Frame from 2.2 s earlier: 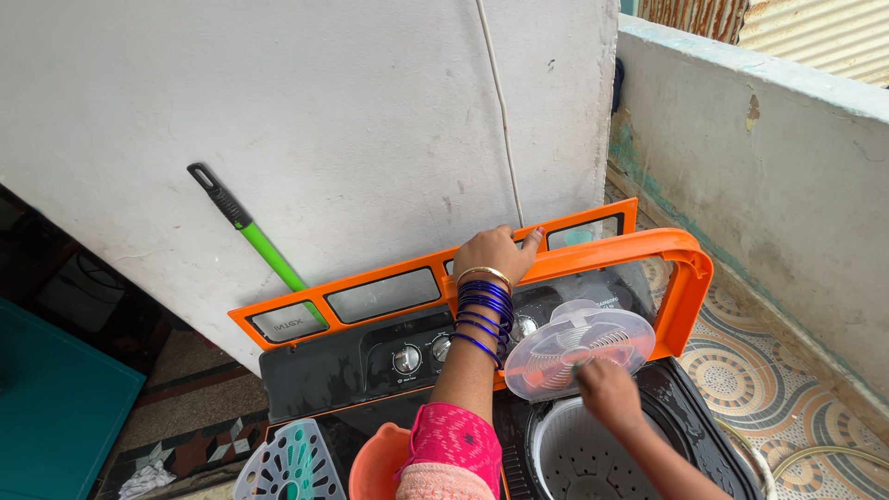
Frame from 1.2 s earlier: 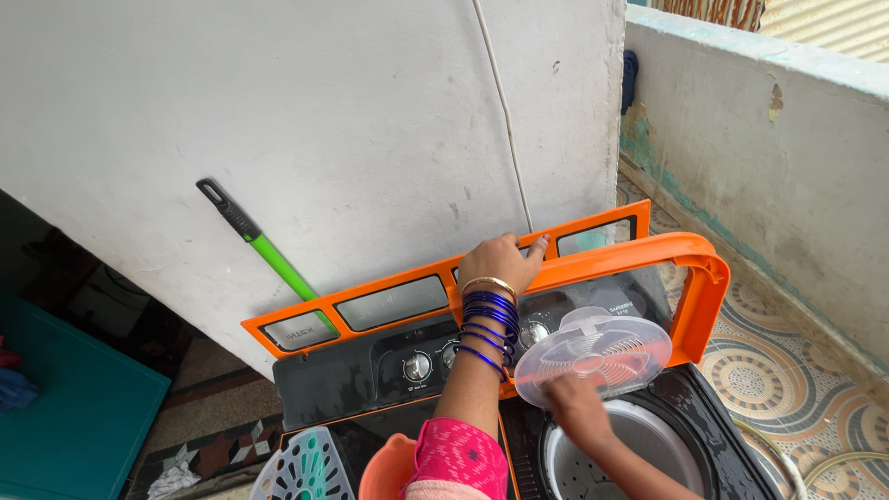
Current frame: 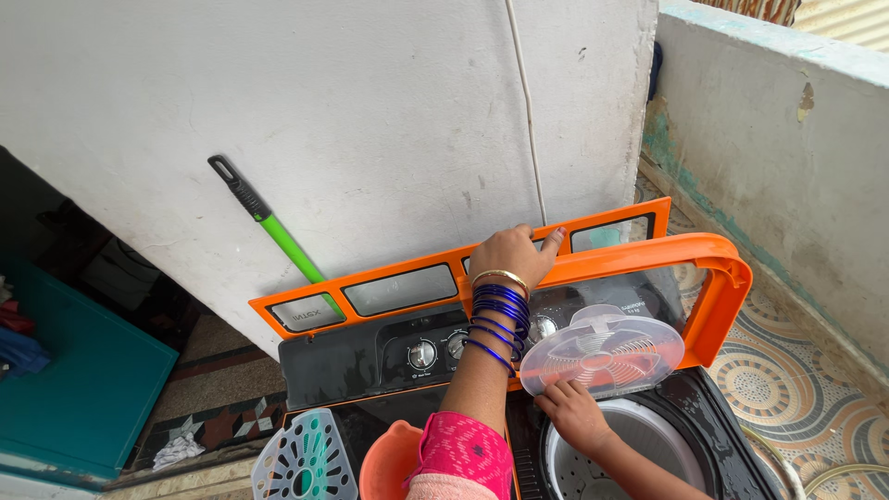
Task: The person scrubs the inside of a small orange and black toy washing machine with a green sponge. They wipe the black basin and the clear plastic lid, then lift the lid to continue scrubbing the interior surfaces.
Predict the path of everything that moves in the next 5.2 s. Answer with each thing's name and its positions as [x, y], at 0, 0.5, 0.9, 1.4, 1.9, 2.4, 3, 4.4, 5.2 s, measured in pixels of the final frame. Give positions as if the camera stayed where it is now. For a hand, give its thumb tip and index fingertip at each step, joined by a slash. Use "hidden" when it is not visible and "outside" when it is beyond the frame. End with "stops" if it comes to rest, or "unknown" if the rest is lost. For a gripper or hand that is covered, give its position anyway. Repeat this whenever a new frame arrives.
green sponge: [540, 401] [539, 383] [573, 342] [583, 337] [564, 335] [585, 368] [597, 397] [627, 370] [674, 366]
right hand: [548, 407]/[536, 399] [548, 394]/[541, 384] [578, 348]/[576, 341] [587, 343]/[583, 341] [567, 350]/[556, 340] [597, 375]/[580, 366] [610, 408]/[595, 396] [631, 376]/[630, 367] [677, 360]/[687, 365]

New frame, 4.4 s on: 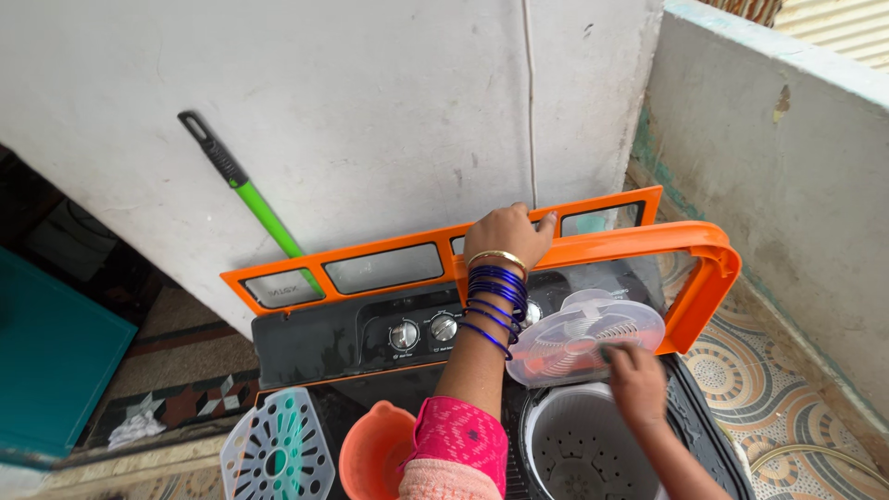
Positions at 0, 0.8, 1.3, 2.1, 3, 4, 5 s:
green sponge: [608, 353] [651, 350] [635, 320] [626, 318] [530, 387] [590, 333] [606, 327]
right hand: [611, 359]/[612, 350] [654, 345]/[663, 350] [635, 324]/[642, 320] [625, 319]/[632, 312] [540, 404]/[529, 385] [591, 337]/[597, 331] [606, 331]/[613, 324]

